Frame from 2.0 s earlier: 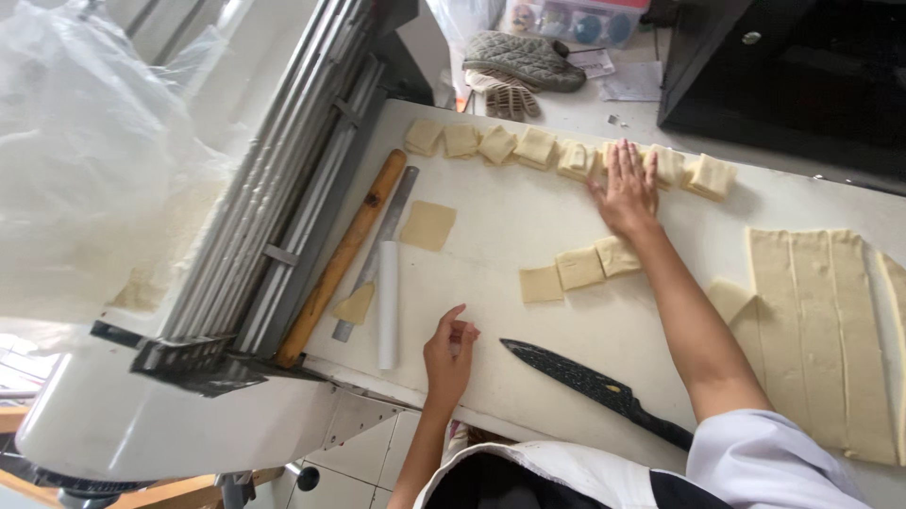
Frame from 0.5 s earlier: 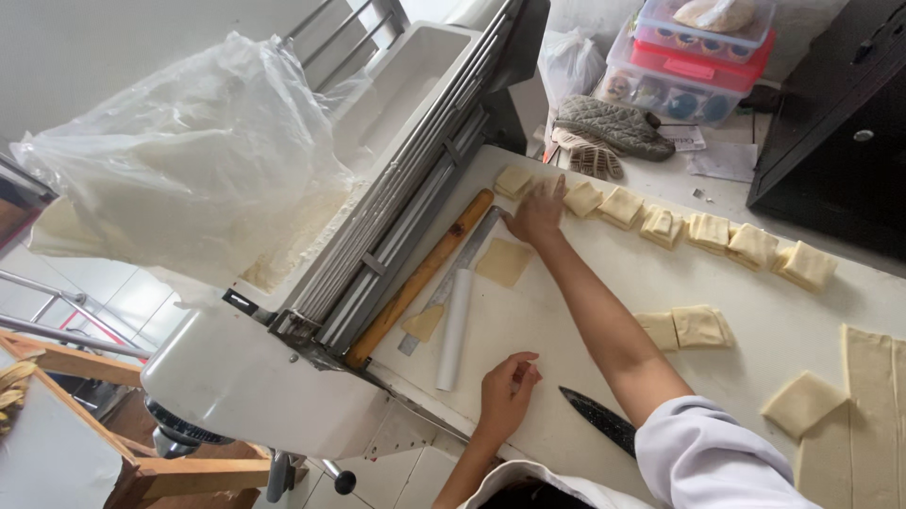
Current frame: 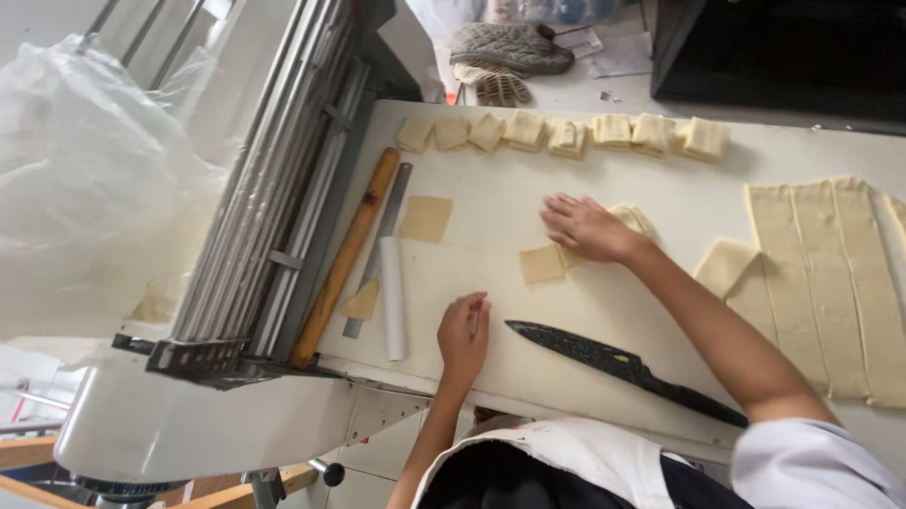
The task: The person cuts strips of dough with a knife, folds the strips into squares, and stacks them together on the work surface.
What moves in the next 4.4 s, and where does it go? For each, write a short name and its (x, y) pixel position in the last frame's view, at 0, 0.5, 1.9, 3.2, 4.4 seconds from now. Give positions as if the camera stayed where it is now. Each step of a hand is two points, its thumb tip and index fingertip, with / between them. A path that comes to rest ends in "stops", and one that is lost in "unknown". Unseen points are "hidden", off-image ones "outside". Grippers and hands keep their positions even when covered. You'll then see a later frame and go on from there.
black kitchen knife: (623, 366) (623, 366) (623, 366) (607, 365) (598, 358)
stack of dough squares: (573, 253) (586, 267) (777, 139) (756, 160) (756, 160)
uneven stack of dough squares: (633, 223) (633, 223) (633, 223) (524, 266) (516, 263)
left hand: (485, 307)/(482, 297) (528, 263)/(517, 257) (580, 223)/(563, 205) (522, 292)/(515, 233) (528, 277)/(519, 240)
right hand: (547, 237)/(540, 209) (582, 273)/(577, 255) (778, 126)/(777, 128) (627, 389)/(639, 354) (534, 255)/(531, 251)

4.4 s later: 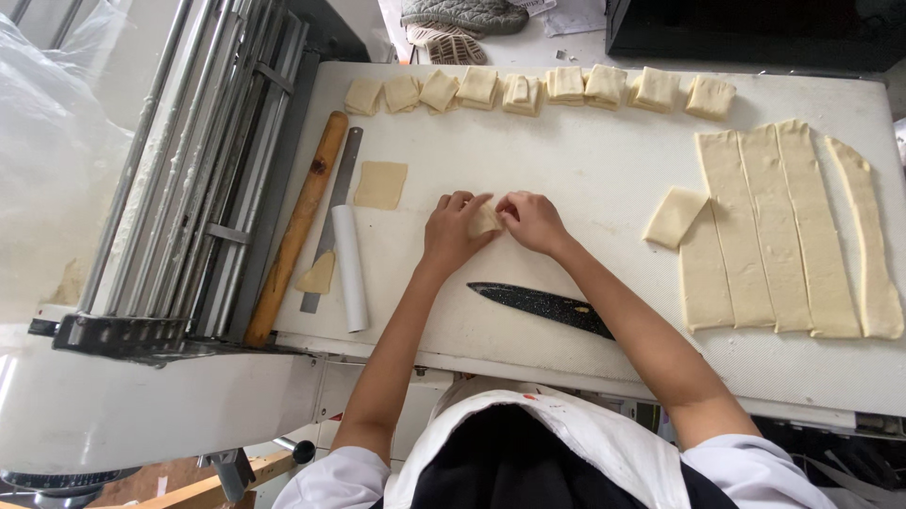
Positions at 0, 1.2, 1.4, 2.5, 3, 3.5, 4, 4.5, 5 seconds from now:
black kitchen knife: (569, 311) (569, 311) (573, 314) (509, 250) (554, 241) (599, 239) stops
uneven stack of dough squares: (484, 219) (483, 219) (483, 221) (488, 218) (478, 219) (491, 259) (520, 251) (527, 238) (557, 237)
left hand: (496, 233)/(486, 196) (487, 243)/(467, 191) (481, 244)/(461, 194) (497, 235)/(479, 197) (480, 227)/(465, 196) (489, 269)/(477, 243) (534, 272)/(515, 240) (528, 250)/(517, 234) (477, 234)/(488, 238)
right hand: (502, 211)/(499, 208) (598, 340)/(621, 303) (624, 357)/(639, 331) (533, 307)/(532, 274) (583, 271)/(572, 247) (516, 299)/(524, 237) (544, 243)/(532, 231) (534, 256)/(541, 223) (577, 229)/(567, 228)

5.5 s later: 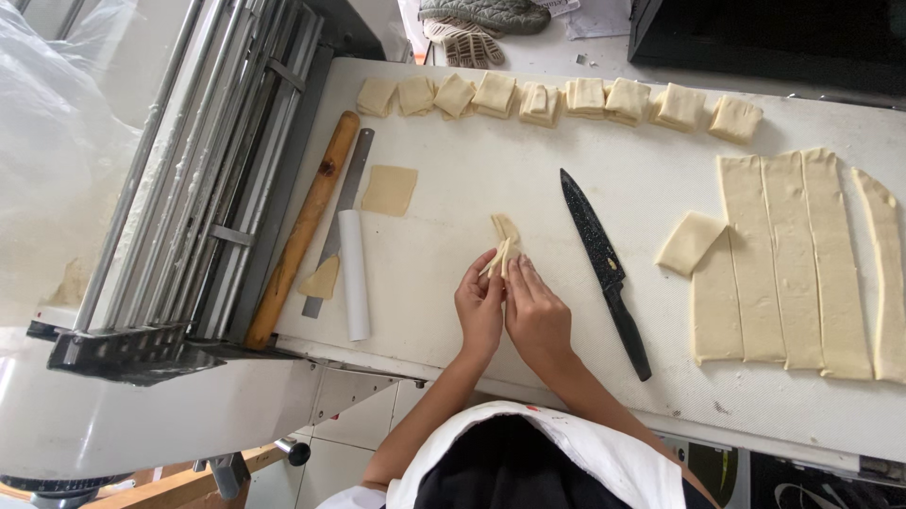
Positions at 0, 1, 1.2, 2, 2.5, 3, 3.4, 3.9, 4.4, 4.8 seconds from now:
uneven stack of dough squares: (503, 260) (550, 279) (550, 283) (549, 279) (550, 281) (549, 264) (500, 244) (401, 147) stops
left hand: (500, 270)/(496, 251) (447, 102)/(440, 75) (437, 82)/(432, 72) (408, 83)/(409, 66) (403, 79)/(403, 68) (539, 256)/(547, 233) (493, 254)/(492, 227) (389, 152)/(368, 123) (543, 243)/(538, 222) (602, 308)/(602, 250)
right hand: (511, 288)/(516, 260) (564, 270)/(548, 265) (563, 273)/(549, 269) (563, 271)/(550, 265) (564, 272)/(550, 269) (576, 259)/(552, 252) (543, 279)/(545, 246) (602, 271)/(596, 256) (702, 226)/(728, 195) (694, 262)/(708, 233)

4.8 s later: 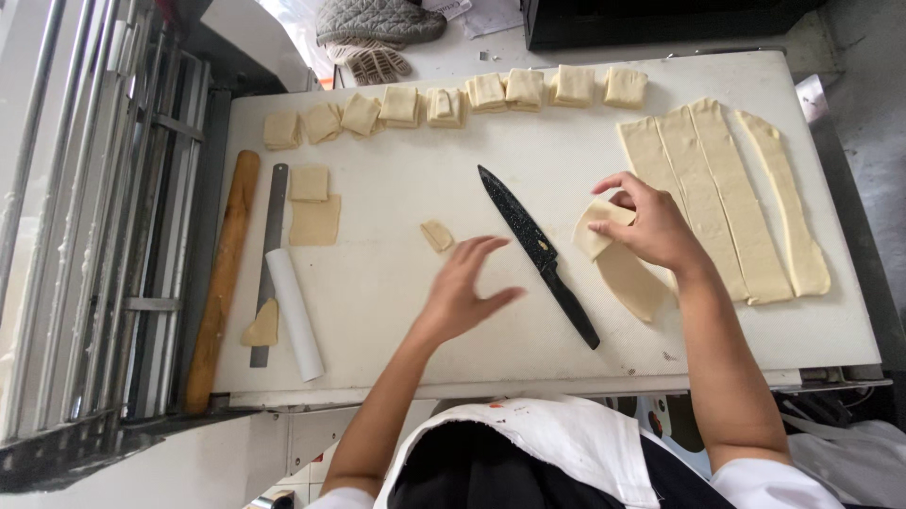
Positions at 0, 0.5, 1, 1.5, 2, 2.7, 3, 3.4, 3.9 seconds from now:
small dough scrap: (436, 235) (436, 235) (436, 235) (436, 235) (408, 232) (270, 329) stops
long dough strip: (617, 256) (543, 278) (535, 277) (542, 276) (508, 280) (516, 280) (533, 272) (484, 266) (433, 266)
left hand: (520, 293)/(505, 238) (521, 244)/(528, 228) (429, 291)/(412, 269) (475, 291)/(468, 271) (275, 340)/(270, 334) (406, 310)/(385, 294) (456, 296)/(440, 282) (394, 313)/(381, 307) (365, 323)/(354, 318)
right hand: (595, 228)/(601, 198) (560, 282)/(557, 233) (582, 301)/(587, 272) (593, 299)/(608, 263) (398, 240)/(405, 218) (514, 284)/(542, 272) (596, 246)/(626, 242) (557, 217)/(573, 187) (527, 302)/(547, 270)

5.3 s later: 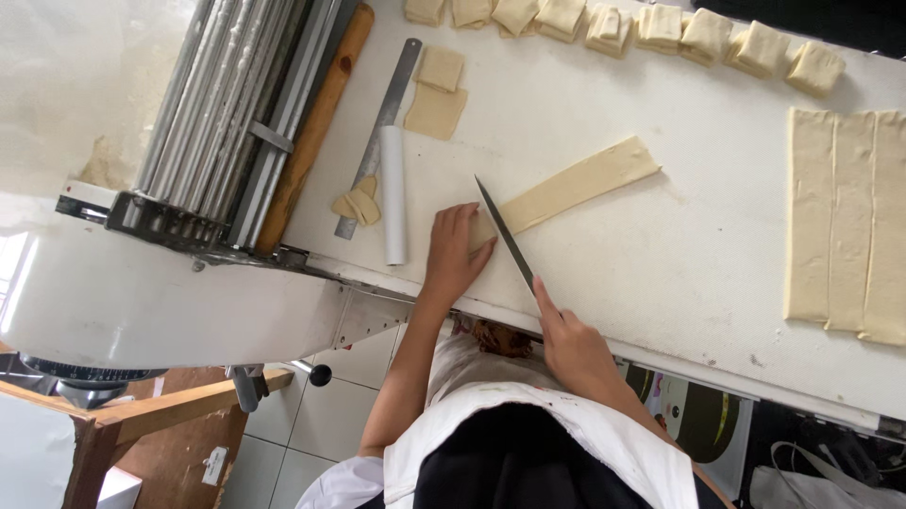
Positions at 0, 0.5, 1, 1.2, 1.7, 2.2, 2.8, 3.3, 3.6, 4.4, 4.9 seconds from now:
black kitchen knife: (521, 266) (560, 234) (569, 246) (603, 235) (608, 203) (655, 219) (654, 188) (648, 194) (645, 194) (725, 223) (718, 220)
pile of cut dough squares: hidden hidden hidden hidden (467, 236) (467, 236) (467, 236) (467, 236) (467, 236) (475, 229) (507, 220)
left hand: (492, 238)/(476, 201) (541, 234)/(519, 186) (541, 220)/(526, 183) (560, 229)/(535, 185) (588, 205)/(573, 164) (603, 212)/(579, 160) (625, 193)/(608, 145) (591, 164)/(580, 128) (628, 191)/(613, 144) (475, 215)/(463, 196) (512, 223)/(500, 205)
right hand: (539, 321)/(537, 273) (578, 292)/(578, 247) (591, 303)/(590, 257) (623, 300)/(624, 254) (626, 258)/(628, 216) (679, 274)/(682, 228) (675, 239)/(677, 199) (671, 241)/(671, 202) (666, 243)/(667, 203) (718, 276)/(721, 241) (555, 201)/(545, 169)

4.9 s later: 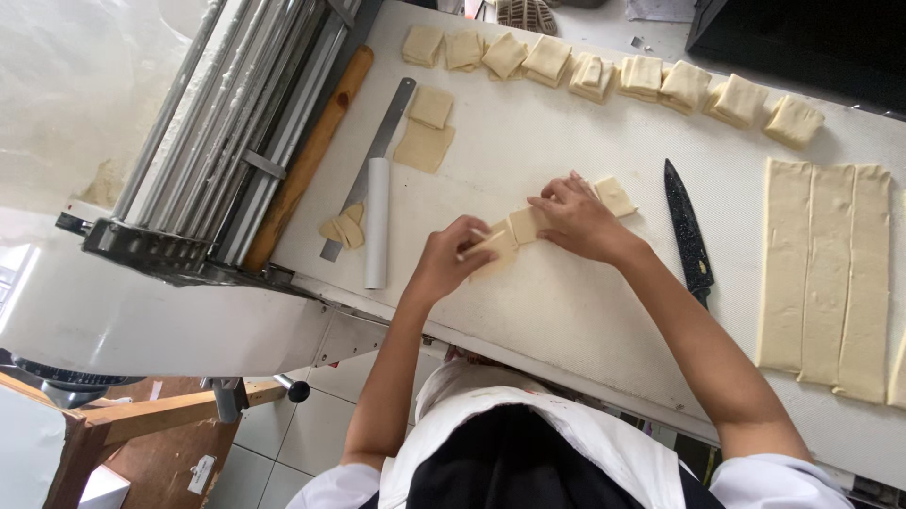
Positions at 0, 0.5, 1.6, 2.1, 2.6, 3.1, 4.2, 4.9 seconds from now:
black kitchen knife: (692, 250) (692, 250) (692, 250) (692, 250) (692, 250) (692, 250) (565, 319) (535, 345)
pile of cut dough squares: (488, 250) (508, 245) (501, 252) (498, 220) (493, 212) stops
long dough strip: (784, 266) (784, 266) (784, 266) (784, 266) (794, 277) (870, 315) (585, 285) (582, 287)
left hand: (493, 254)/(483, 235) (489, 232)/(482, 217) (517, 272)/(505, 221) (519, 236)/(509, 197) (562, 268)/(551, 211) (713, 380)/(738, 318) (510, 315)/(502, 276) (494, 318)/(489, 275)
right hand: (539, 234)/(531, 202) (519, 231)/(506, 212) (562, 194)/(563, 170) (776, 256)/(799, 231) (825, 194)/(820, 185) outside (563, 394)/(577, 360) (531, 431)/(547, 390)

